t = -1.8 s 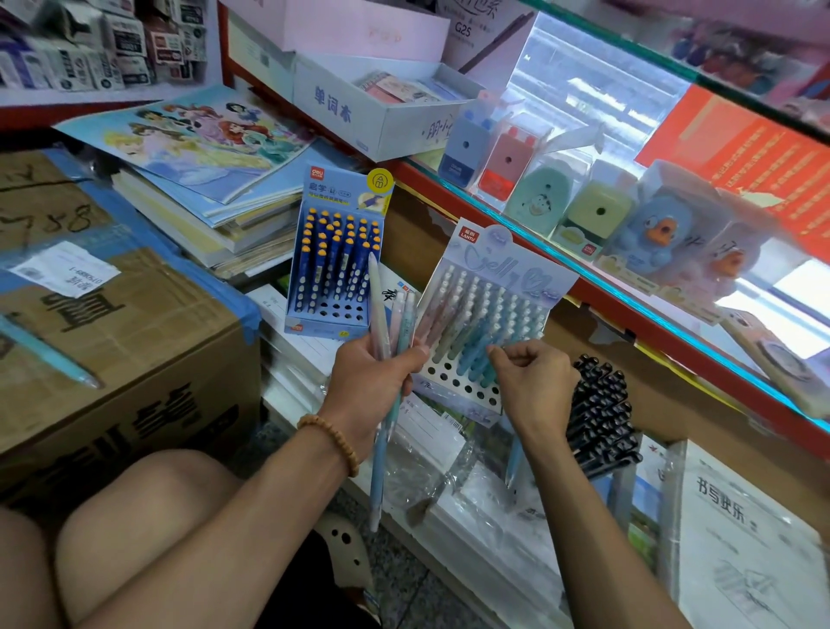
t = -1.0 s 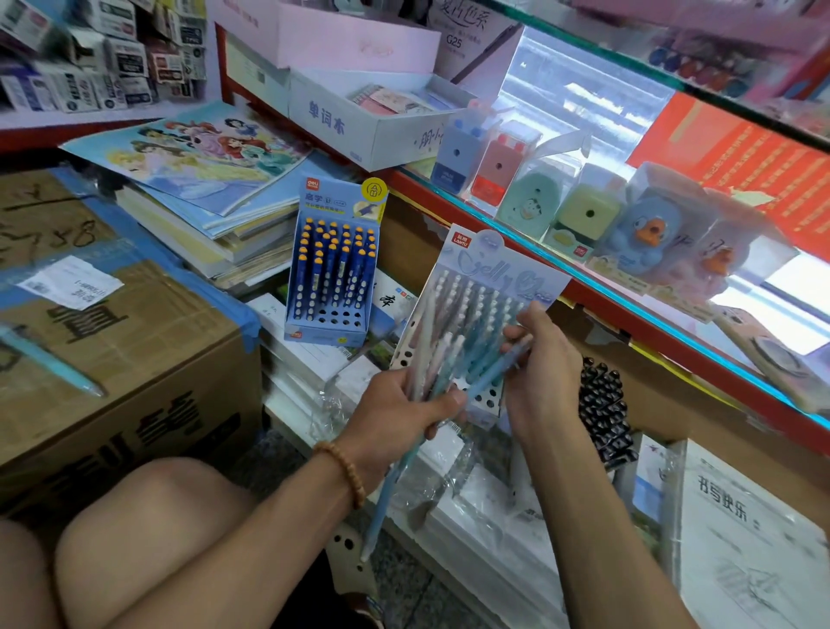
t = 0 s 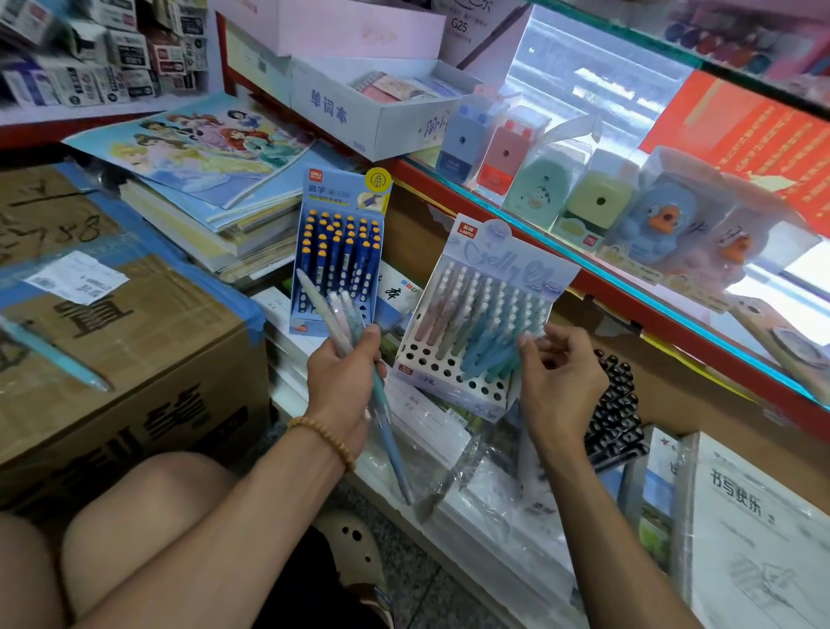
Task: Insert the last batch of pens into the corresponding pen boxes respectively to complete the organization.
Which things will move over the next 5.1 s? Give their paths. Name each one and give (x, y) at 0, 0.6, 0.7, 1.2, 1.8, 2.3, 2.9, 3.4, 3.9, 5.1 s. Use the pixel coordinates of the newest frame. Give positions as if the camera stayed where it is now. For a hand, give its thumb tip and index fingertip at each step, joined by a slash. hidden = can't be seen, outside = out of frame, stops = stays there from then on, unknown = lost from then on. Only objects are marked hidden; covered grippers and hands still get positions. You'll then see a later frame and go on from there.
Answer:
light blue pen: (392, 447) (405, 426) (402, 416) (468, 376) (522, 363) (507, 361) hidden hidden hidden hidden
teal pen: (370, 363) (365, 353) (367, 347) (402, 384) (415, 393) (413, 389) (442, 410) (548, 355) (532, 361) hidden
pink pen: hidden hidden hidden hidden (404, 370) (407, 363) (446, 366) (433, 399) (439, 401) (452, 298)
pale grey pen: (327, 318) (314, 310) (315, 310) (375, 336) (390, 339) (392, 336) (429, 342) (417, 345) (423, 347) (355, 324)
pink pen: hidden hidden hidden hidden hidden hidden hidden hidden (412, 363) (342, 335)
left hand: (377, 324)/(379, 335) (366, 312)/(372, 320) (369, 312)/(373, 320) (417, 351)/(420, 358) (432, 362)/(429, 371) (430, 364)/(427, 366) (460, 384)/(461, 387) (453, 369)/(450, 379) (456, 375)/(450, 384) (381, 337)/(371, 361)
right hand: (524, 333)/(540, 324) (438, 391)/(443, 387) (415, 437)/(422, 426) (505, 363)/(507, 361) (552, 340)/(560, 340) (524, 342)/(531, 340) (479, 365)/(478, 374) (572, 334)/(586, 331) (547, 347)/(556, 348) (483, 278)/(488, 273)

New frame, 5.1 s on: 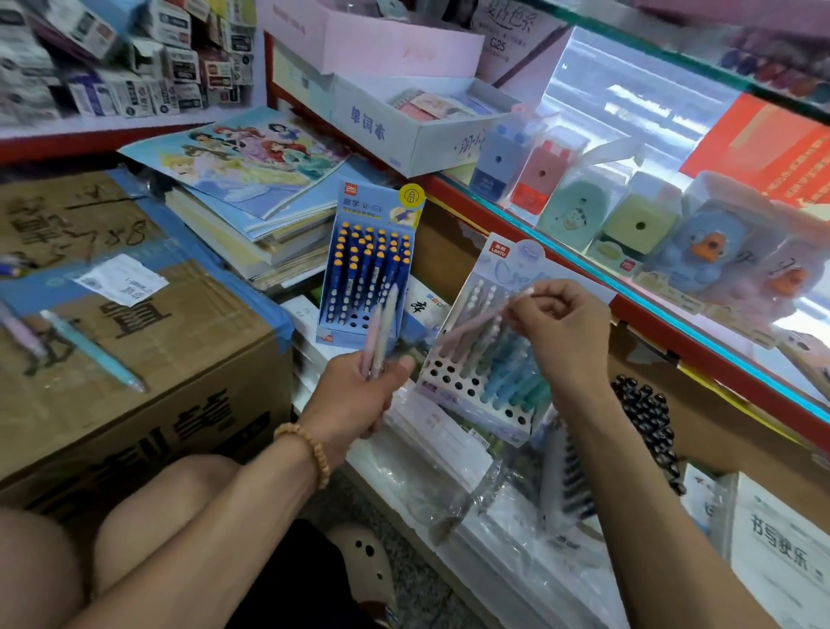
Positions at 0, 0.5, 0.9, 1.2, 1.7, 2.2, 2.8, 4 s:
pink pen: (482, 318) (461, 335) (454, 340) hidden hidden hidden hidden hidden
pale grey pen: (384, 340) (366, 351) (383, 356) (390, 340) (480, 373) (523, 344) (504, 349) hidden
pink pen: (371, 350) (350, 343) (362, 347) (369, 346) (388, 362) (390, 388) (409, 377) (438, 361)
left hand: (409, 354)/(398, 378) (370, 343)/(384, 365) (397, 351)/(398, 367) (414, 348)/(412, 364) (427, 369)/(427, 385) (399, 358)/(419, 377) (407, 362)/(411, 362) (430, 375)/(421, 364)
right hand: (516, 300)/(520, 295) (485, 314)/(478, 314) (468, 320)/(473, 305) (418, 368)/(418, 384) (525, 347)/(511, 354) (554, 319)/(565, 314) (526, 323)/(532, 310) (495, 358)/(494, 351)

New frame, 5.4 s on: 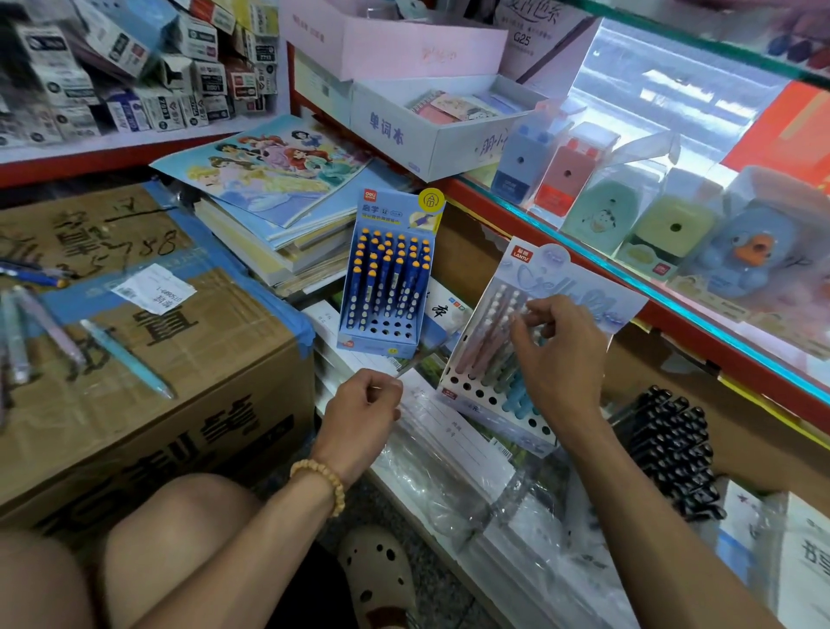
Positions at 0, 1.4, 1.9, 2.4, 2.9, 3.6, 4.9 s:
teal pen: (128, 359) (128, 359) (95, 336) (196, 374) (155, 334) (183, 332) (410, 463)
pink pen: (49, 326) (49, 326) (49, 326) (76, 312) (45, 243) (70, 280) (320, 284)
dark blue dotted pencil: (31, 276) (31, 276) (31, 276) (31, 276) (31, 276) (52, 291) (312, 328)
black pen: (29, 266) (29, 266) (29, 266) (29, 266) (29, 266) (47, 283) (295, 276)
pale grey pen: (14, 335) (14, 335) (14, 335) (12, 334) outside outside (246, 210)
teal pen: hidden outside outside outside outside outside (238, 254)
pink pen: hidden outside outside hidden hidden outside (255, 333)
left hand: (396, 379)/(402, 384) outside (25, 348)/outside (13, 367)/outside outside outside (293, 239)/(303, 255)
right hand: (516, 315)/(524, 310) (167, 342)/(168, 319) (41, 343)/(86, 340) (89, 339)/(86, 325) (34, 265)/(57, 266) (60, 307)/(78, 309) (327, 310)/(309, 363)

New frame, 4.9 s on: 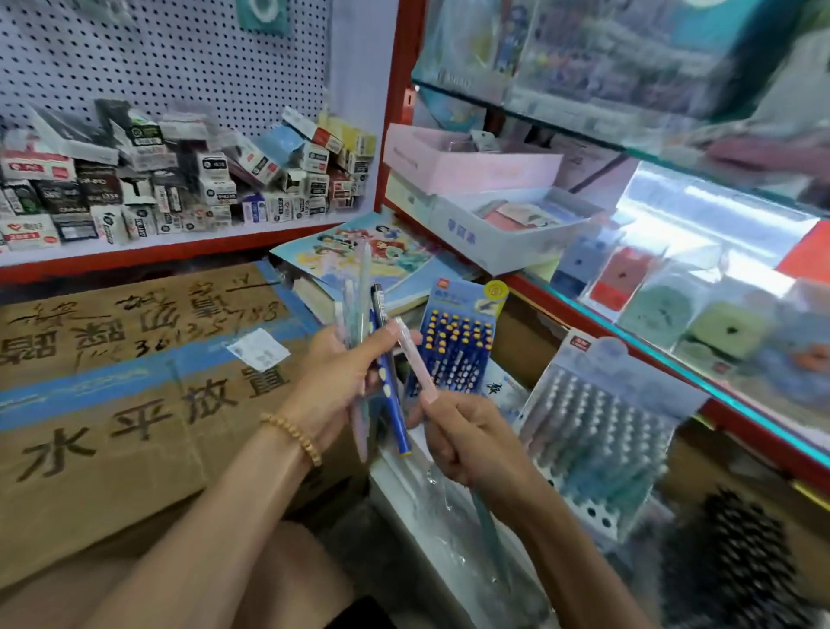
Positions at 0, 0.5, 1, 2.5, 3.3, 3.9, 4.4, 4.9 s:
teal pen: (488, 529) (543, 539) (580, 542) (562, 482) (676, 478) (647, 497) (618, 500) hidden
pink pen: (415, 361) (478, 477) (550, 434) hidden hidden hidden hidden hidden
dark blue dotted pencil: (392, 396) (463, 435) (453, 448) (463, 509) (508, 534) (515, 523) (520, 520) (515, 508)
black pen: (386, 350) (467, 389) (459, 405) (478, 492) (520, 508) (524, 504) (528, 499) (526, 488)
pale grey pen: (363, 298) (457, 337) (452, 349) (500, 419) (520, 427) (508, 422) (506, 418) (490, 409)
teal pen: (350, 331) (439, 361) (434, 369) (475, 433) (502, 446) (494, 440) (495, 439) (483, 434)
pink pen: (353, 396) (421, 418) (417, 424) (444, 495) (481, 511) (479, 505) (481, 504) (472, 492)
left hand: (398, 323)/(401, 335) (481, 377)/(477, 380) (470, 376)/(463, 387) (515, 457)/(514, 472) (542, 456)/(544, 471) (537, 450)/(542, 463) (543, 448)/(547, 460) (539, 441)/(533, 447)
right hand: (423, 383)/(405, 427) (467, 407)/(473, 416) (581, 413)/(582, 412) (604, 431)/(612, 412) (737, 469)/(750, 460) (663, 478)/(669, 477) (627, 476)/(641, 483) (536, 518)/(537, 523)

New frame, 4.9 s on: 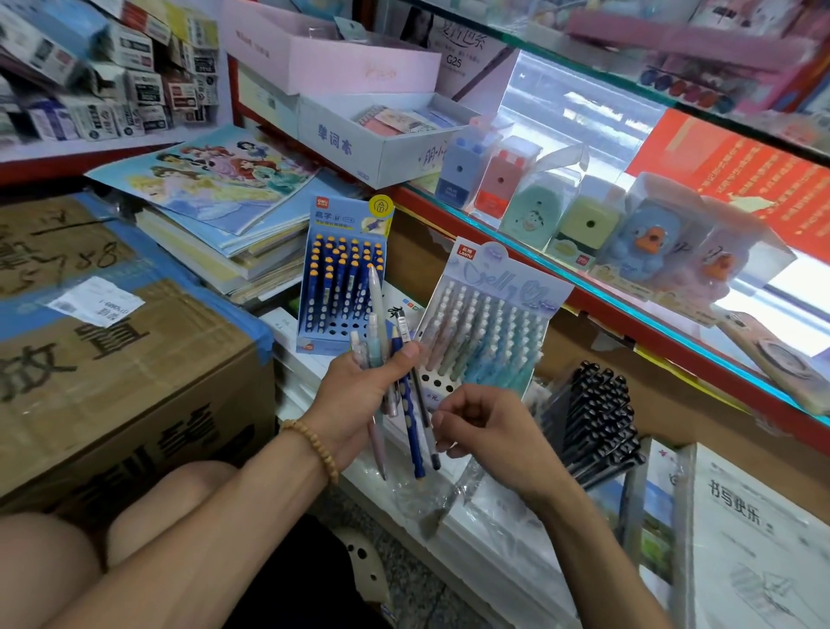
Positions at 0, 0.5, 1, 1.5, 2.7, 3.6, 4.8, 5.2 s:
dark blue dotted pencil: (409, 412) (413, 425) (481, 469) (510, 494) (451, 369) (348, 294) hidden hidden
black pen: (419, 393) (459, 410) (645, 456) (630, 484) hidden hidden hidden hidden
pale grey pen: (379, 324) (394, 330) (466, 363) (466, 399) (335, 331) (252, 309) (289, 300) (417, 315)
teal pen: (373, 350) (384, 356) (452, 392) hidden (333, 363) (242, 316) (264, 306) (322, 327)
pink pen: (370, 409) (376, 417) (443, 468) (467, 503) (359, 430) (242, 375) (263, 365) (315, 396)
left hand: (425, 345)/(425, 355) (433, 358)/(430, 370) (503, 394)/(503, 409) (506, 427)/(516, 441) (388, 354)/(391, 351) (280, 302)/(290, 323) (305, 294)/(309, 301) (359, 319)/(367, 340)
right hand: (431, 418)/(433, 422) (479, 443)/(479, 444) (648, 436)/(653, 431) (637, 476)/(651, 499) (470, 380)/(476, 377) (354, 282)/(362, 297) (327, 340)/(323, 351) (455, 309)/(451, 311)

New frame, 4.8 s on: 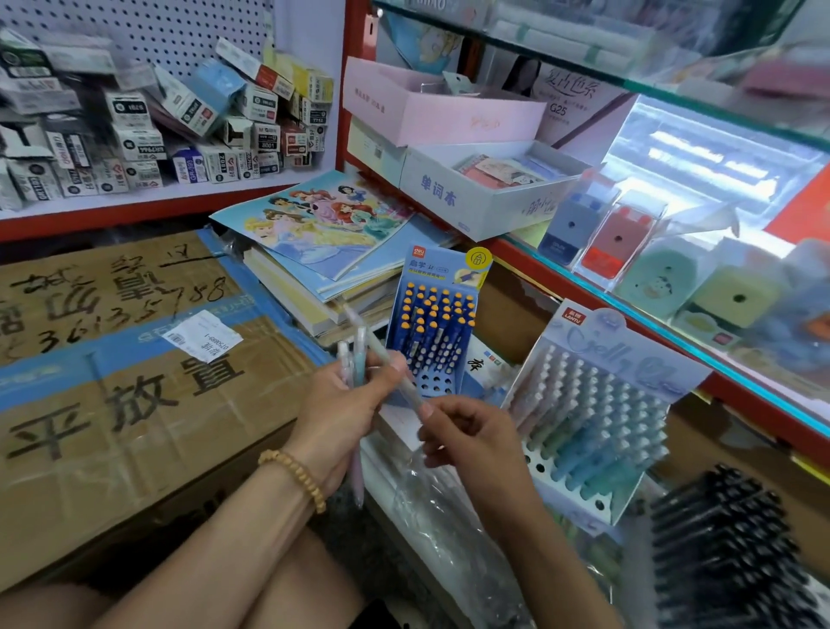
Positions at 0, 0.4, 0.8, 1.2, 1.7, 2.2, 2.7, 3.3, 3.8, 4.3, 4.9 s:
pale grey pen: (385, 359) (528, 396) (651, 449) (648, 453) (569, 442) (551, 440) hidden hidden hidden hidden hidden
teal pen: (359, 363) (419, 395) (442, 446) (461, 481) (464, 475) (478, 480) (557, 510) (695, 485) (651, 479) (629, 483) hidden
pink pen: (351, 428) (405, 474) (450, 494) (452, 512) (402, 491) (404, 489) (447, 519) (450, 528) (448, 530) (490, 524) (552, 474)
left hand: (402, 355)/(403, 361) (462, 394)/(464, 412) (465, 414)/(496, 441) (482, 423)/(495, 453) (464, 417)/(450, 441) (474, 422)/(466, 422) (517, 436)/(511, 469) (494, 420)/(504, 466) (502, 438)/(513, 452) (523, 490)/(524, 456) (528, 478)/(529, 469)
right hand: (420, 407)/(415, 420) (577, 397)/(570, 397) (701, 439)/(703, 440) (682, 434)/(689, 435) (588, 414)/(592, 427) (572, 421)/(571, 422) (550, 502)/(546, 483) (719, 474)/(719, 479) (674, 468)/(680, 487) (653, 480)/(666, 490) (564, 467)/(579, 449)

